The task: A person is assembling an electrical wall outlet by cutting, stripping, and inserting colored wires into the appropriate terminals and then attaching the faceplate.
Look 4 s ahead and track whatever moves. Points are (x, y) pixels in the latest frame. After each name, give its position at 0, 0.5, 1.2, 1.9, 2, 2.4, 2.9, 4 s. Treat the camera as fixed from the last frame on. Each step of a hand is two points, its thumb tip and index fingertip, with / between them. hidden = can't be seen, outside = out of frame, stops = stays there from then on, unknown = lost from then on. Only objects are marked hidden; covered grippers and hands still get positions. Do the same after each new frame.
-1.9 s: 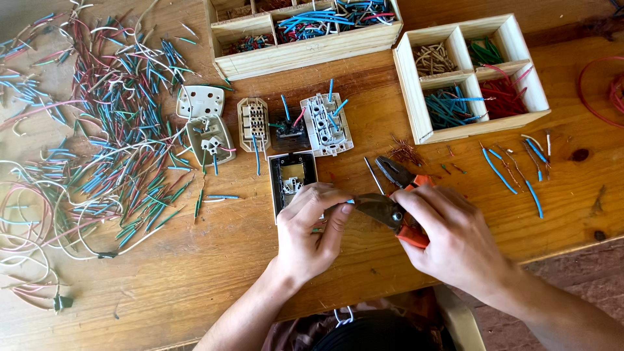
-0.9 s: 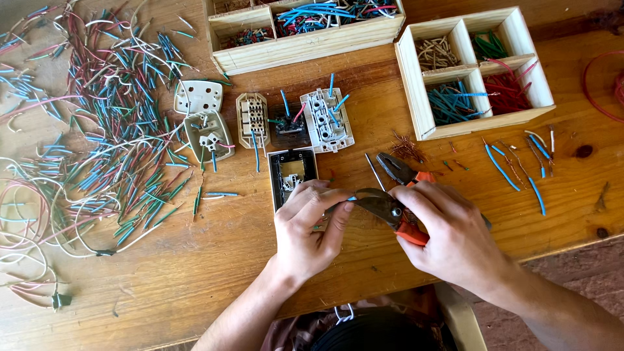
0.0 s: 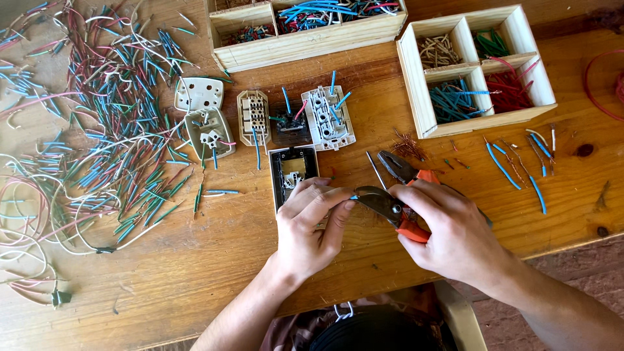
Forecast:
orange-handled pruning shears: (396, 210) (395, 211) (407, 196) (430, 145) (436, 141) (418, 152) (445, 145) (377, 214)
left hand: (348, 201)/(351, 196) (348, 200)/(350, 198) (343, 199)/(345, 191) (337, 186)/(349, 194) (336, 186)/(348, 192) (341, 195)/(353, 198) (360, 208)/(368, 212) (346, 202)/(345, 193)
right hand: (407, 227)/(390, 191) (405, 227)/(390, 196) (407, 216)/(406, 182) (405, 153)/(397, 144) (409, 148)/(403, 138) (392, 160)/(386, 151) (417, 157)/(414, 139) (386, 231)/(377, 211)

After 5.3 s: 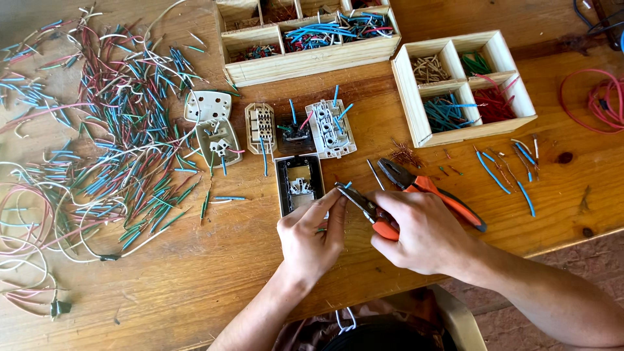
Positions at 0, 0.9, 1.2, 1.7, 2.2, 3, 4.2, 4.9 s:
orange-handled pruning shears: (371, 212) (370, 210) (371, 210) (365, 214) (383, 230) (388, 237) (408, 204) (431, 155)
short blue wire piece: (345, 188) (343, 188) (344, 188) (336, 195) (346, 225) (352, 232) (371, 237) (346, 202)
left hand: (340, 200)/(344, 192) (336, 198)/(344, 192) (336, 198)/(342, 194) (329, 202)/(336, 197) (352, 228)/(362, 243) (356, 241)/(365, 253) (370, 248)/(377, 194) (343, 198)/(354, 202)
right hand: (377, 221)/(381, 223) (377, 221)/(377, 222) (376, 220)/(376, 220) (373, 220)/(360, 206) (385, 227)/(372, 213) (397, 238)/(378, 217) (409, 224)/(383, 202) (395, 154)/(399, 144)

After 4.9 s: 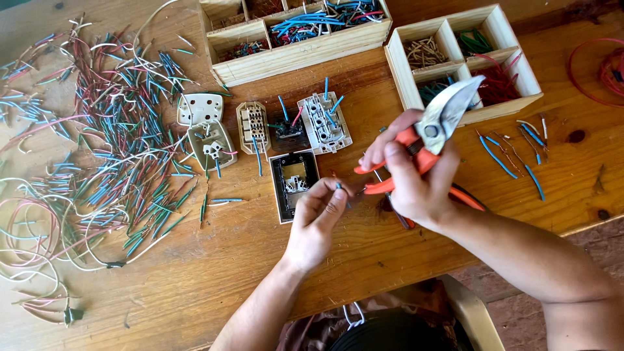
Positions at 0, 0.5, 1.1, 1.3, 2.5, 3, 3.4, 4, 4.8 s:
orange-handled pruning shears: (423, 140) (393, 173) (395, 165) (395, 177) (359, 198) stops
short blue wire piece: (342, 194) (329, 191) (339, 188) (343, 193) (336, 188) (362, 202) stops
left hand: (339, 190)/(351, 194) (326, 184)/(338, 190) (340, 195)/(349, 192) (343, 197)/(351, 194) (336, 194)/(344, 183) (359, 207)/(369, 205) (358, 207)/(366, 201) (359, 205)/(361, 198) (355, 203)/(360, 200)
right hand: (387, 142)/(391, 131) (359, 171)/(356, 179) (387, 199)/(376, 161) (393, 209)/(380, 176) (375, 223)/(363, 197) (372, 200)/(365, 201) (375, 194)/(364, 197) stops

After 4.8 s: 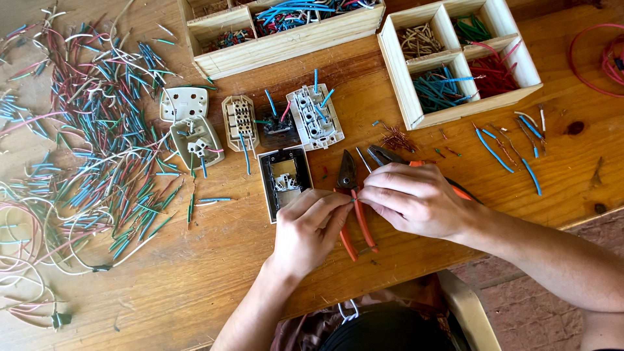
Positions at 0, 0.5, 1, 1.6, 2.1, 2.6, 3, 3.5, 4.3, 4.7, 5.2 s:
orange and black combination pliers: (408, 165) (408, 165) (408, 165) (426, 177) (464, 173) (435, 188) (428, 186) (424, 189) (417, 183) stops
short blue wire piece: (354, 199) (351, 197) (346, 196) (357, 199) (351, 197) (364, 218) (361, 214) (360, 212) (355, 208) stops
left hand: (347, 203)/(352, 200) (345, 199)/(349, 192) (345, 198)/(347, 192) (356, 201)/(359, 197) (351, 198)/(354, 192) (363, 224)/(364, 216) (359, 220)/(359, 217) (360, 217)/(359, 230) (351, 213)/(358, 223) (349, 211)/(350, 200) (350, 214)/(355, 209)
right hand: (367, 194)/(360, 197) (365, 190)/(358, 195) (388, 183)/(383, 186) (413, 200)/(421, 167) (436, 197)/(428, 166) (440, 172)/(415, 163) (431, 171)/(412, 162) (429, 170)/(411, 167) (424, 164)/(408, 161) (424, 166)/(406, 161) (421, 169)/(405, 164)

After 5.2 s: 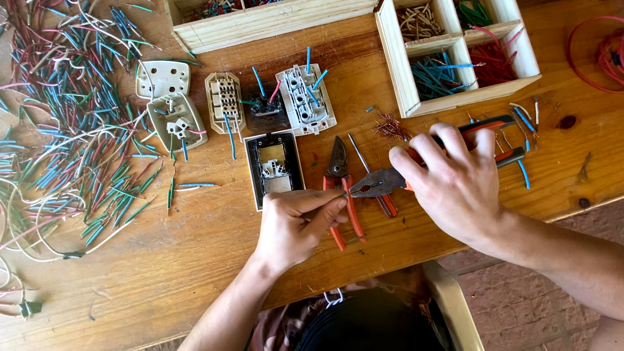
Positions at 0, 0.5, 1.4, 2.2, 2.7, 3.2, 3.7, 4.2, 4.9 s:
left hand: (341, 203)/(346, 198) (338, 200)/(347, 207) (337, 199)/(342, 195) (317, 194)/(332, 192) (336, 199)/(340, 209) (338, 199)/(339, 197) (337, 200)/(342, 210) (332, 198)/(333, 190) (336, 200)/(346, 204)
right hand: (416, 158)/(400, 152) (418, 152)/(402, 150) (411, 151)/(397, 148) (424, 152)/(402, 144) (427, 153)/(402, 138) (413, 152)/(396, 144) (418, 151)/(398, 144) (421, 147)/(402, 136) (416, 150)/(394, 146)

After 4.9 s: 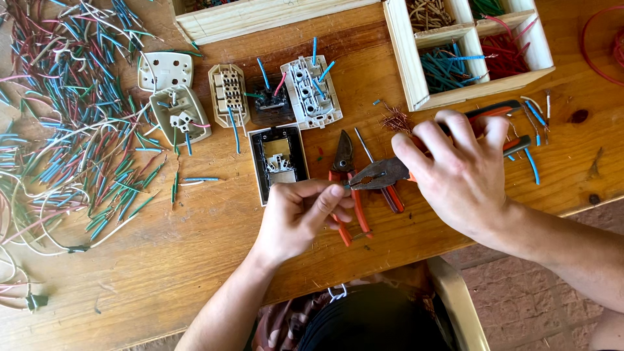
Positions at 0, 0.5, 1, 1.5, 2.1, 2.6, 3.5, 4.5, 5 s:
short blue wire piece: (346, 188) (346, 188) (346, 187) (340, 188) (342, 190) (335, 186) (333, 189) (340, 187) (341, 184)
left hand: (341, 195)/(351, 199) (344, 200)/(342, 187) (343, 195)/(350, 194) (341, 196)/(345, 196) (332, 201)/(334, 186) (336, 193)/(340, 203) (329, 199)/(327, 184) (338, 196)/(338, 198) (336, 192)/(334, 180)
right hand: (423, 143)/(401, 139) (416, 148)/(400, 142) (419, 135)/(400, 136) (417, 134)/(397, 135) (412, 137)/(395, 138) (413, 121)/(395, 128) (418, 128)/(396, 130) (411, 133)/(394, 122) (418, 135)/(398, 130)

